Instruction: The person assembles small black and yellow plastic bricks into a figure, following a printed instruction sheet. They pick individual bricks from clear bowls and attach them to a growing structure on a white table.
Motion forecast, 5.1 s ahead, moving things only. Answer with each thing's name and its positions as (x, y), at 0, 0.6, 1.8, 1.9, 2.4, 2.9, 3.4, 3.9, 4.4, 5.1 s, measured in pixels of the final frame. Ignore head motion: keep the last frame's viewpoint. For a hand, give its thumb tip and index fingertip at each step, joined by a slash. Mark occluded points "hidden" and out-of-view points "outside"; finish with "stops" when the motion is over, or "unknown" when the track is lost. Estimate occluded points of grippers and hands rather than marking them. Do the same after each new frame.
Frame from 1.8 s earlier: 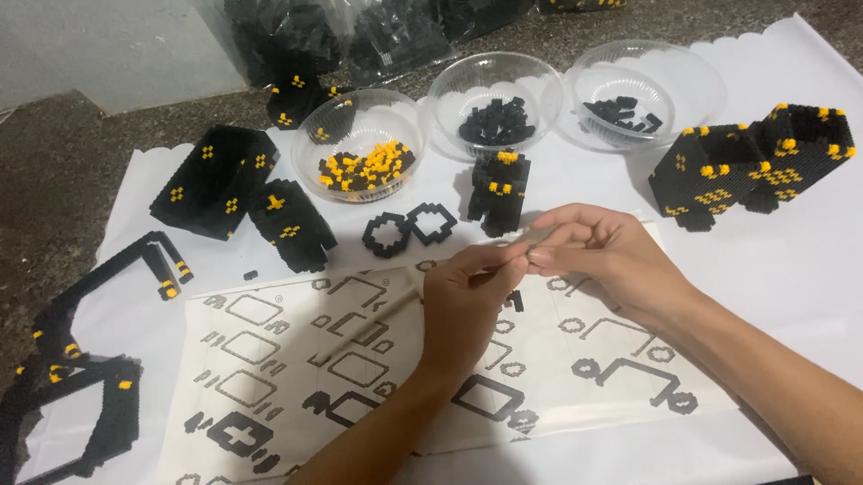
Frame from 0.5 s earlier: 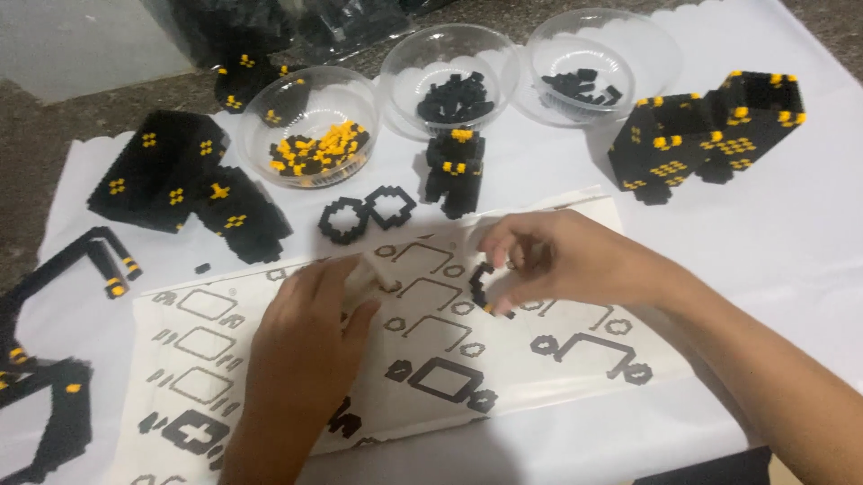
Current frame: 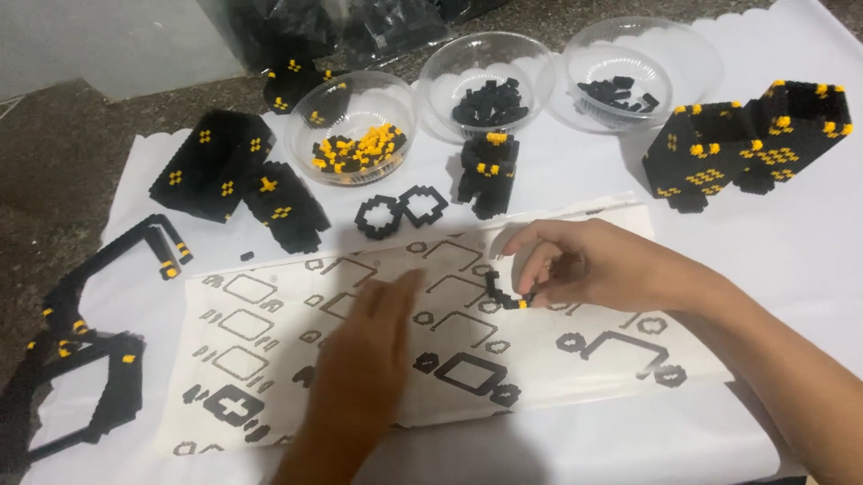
small white plastic hammer: (439, 289) (501, 306) (460, 264) (462, 268) (490, 290) (507, 276) (458, 269) (467, 283) (504, 288) (464, 278)
left hand: (404, 312)/(418, 274) (475, 338)/(489, 303) (440, 301)/(454, 260) (440, 309)/(457, 259) (440, 344)/(482, 287) (470, 324)/(494, 272) (432, 322)/(451, 262) (430, 342)/(458, 284) (467, 364)/(501, 293) (442, 345)/(461, 288)

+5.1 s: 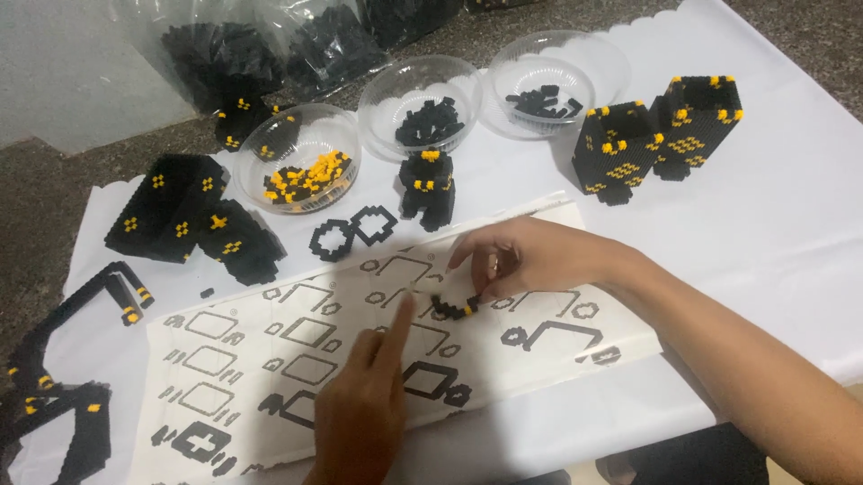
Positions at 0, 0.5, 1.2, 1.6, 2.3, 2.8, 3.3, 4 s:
small white plastic hammer: (413, 290) (380, 278) (349, 326) stops
curved black brick strip with one yellow brick: (453, 311) (449, 310) (454, 258) (452, 260) (444, 246) (442, 245) (438, 242) (434, 237)
left hand: (394, 357)/(404, 299) (369, 337)/(371, 280) (452, 250)/(446, 234) (440, 246)/(451, 232) (442, 247)/(443, 226) (450, 254)/(442, 230) (448, 252)/(442, 232) (444, 254)/(436, 235)
right hand: (488, 300)/(454, 277) (485, 297)/(451, 271) (487, 274)/(459, 235) (486, 264)/(461, 242) (473, 249)/(475, 257) (481, 237)/(473, 253) (478, 232)/(469, 259) (481, 231)/(470, 248)

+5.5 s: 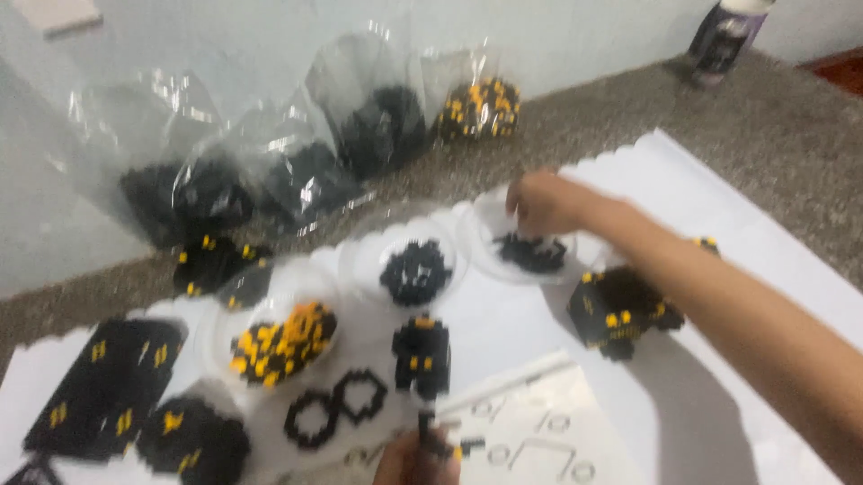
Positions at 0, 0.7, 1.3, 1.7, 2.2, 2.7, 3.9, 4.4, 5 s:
curved black brick strip with one yellow brick: (440, 443) (435, 454) outside outside (437, 469) (435, 458) stops
small black brick: hidden (487, 438) (472, 425) (464, 417) (454, 409) (449, 421) (449, 424) stops
left hand: (420, 428)/(449, 426) (420, 440)/(424, 421) outside outside (426, 448)/(431, 423) (429, 447)/(422, 419) (445, 442)/(430, 406) (443, 448)/(432, 414) (439, 446)/(428, 412)
right hand: (528, 220)/(512, 215) (490, 431)/(481, 418) (483, 448)/(459, 423) (429, 466)/(409, 444) (472, 417)/(452, 398) (470, 437)/(449, 405) (465, 451)/(452, 410) stops

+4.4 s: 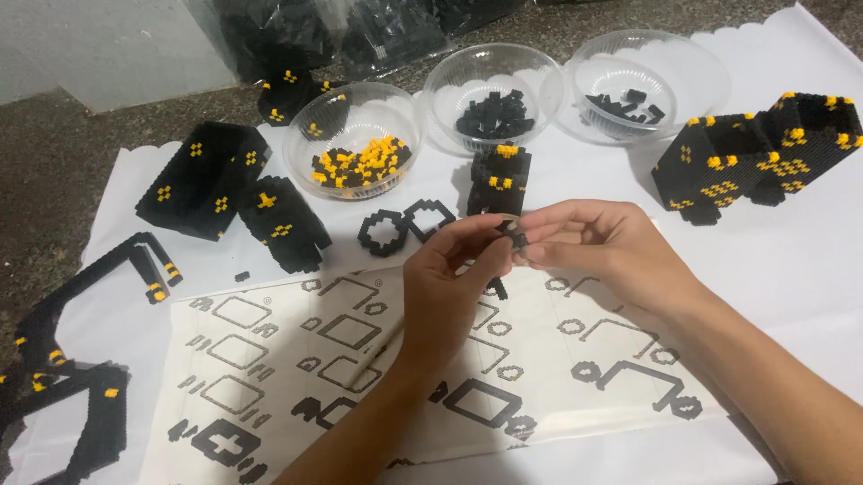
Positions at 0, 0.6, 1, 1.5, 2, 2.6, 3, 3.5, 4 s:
small white plastic hammer: (386, 345) (386, 345) (405, 306) (429, 259) (494, 278) (499, 280) (493, 278) (503, 268) (499, 272)
curved black brick strip with one yellow brick: (502, 267) (501, 269) (508, 312) stops
left hand: (511, 251)/(503, 223) (507, 249)/(499, 223) (466, 250)/(458, 246) (433, 301)/(438, 259) (483, 279)/(508, 258) (488, 280)/(510, 263) (486, 277)/(503, 258) (494, 277)/(513, 254) (485, 284)/(506, 270)
right hand: (529, 260)/(518, 231) (530, 260)/(517, 230) (534, 289)/(503, 259) (528, 295)/(502, 281) (521, 293)/(501, 284) (524, 293)/(503, 283) (522, 292)/(501, 283) (523, 292)/(505, 284) (520, 296)/(496, 281)

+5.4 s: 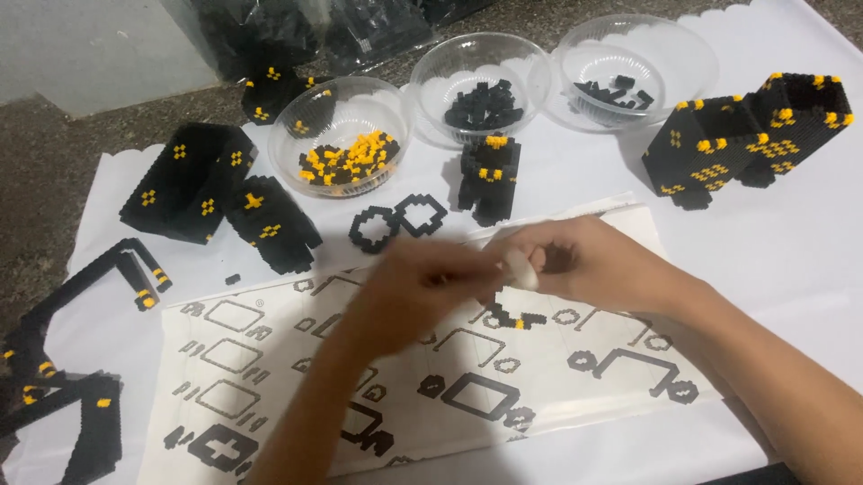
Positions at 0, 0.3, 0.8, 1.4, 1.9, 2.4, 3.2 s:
small white plastic hammer: (508, 268) (489, 268) (495, 264) (504, 310) (523, 310) (480, 260) (476, 244)
left hand: (495, 284)/(516, 272) (471, 282)/(493, 268) (480, 283)/(500, 263) (493, 319)/(512, 301) (507, 323)/(531, 310) (459, 278)/(483, 257) (451, 257)/(475, 232)
right hand: (517, 285)/(493, 267) (512, 286)/(489, 274) (513, 285)/(488, 266) (515, 290)/(487, 264) (519, 286)/(490, 253) (521, 285)/(491, 247) (524, 279)/(489, 245)

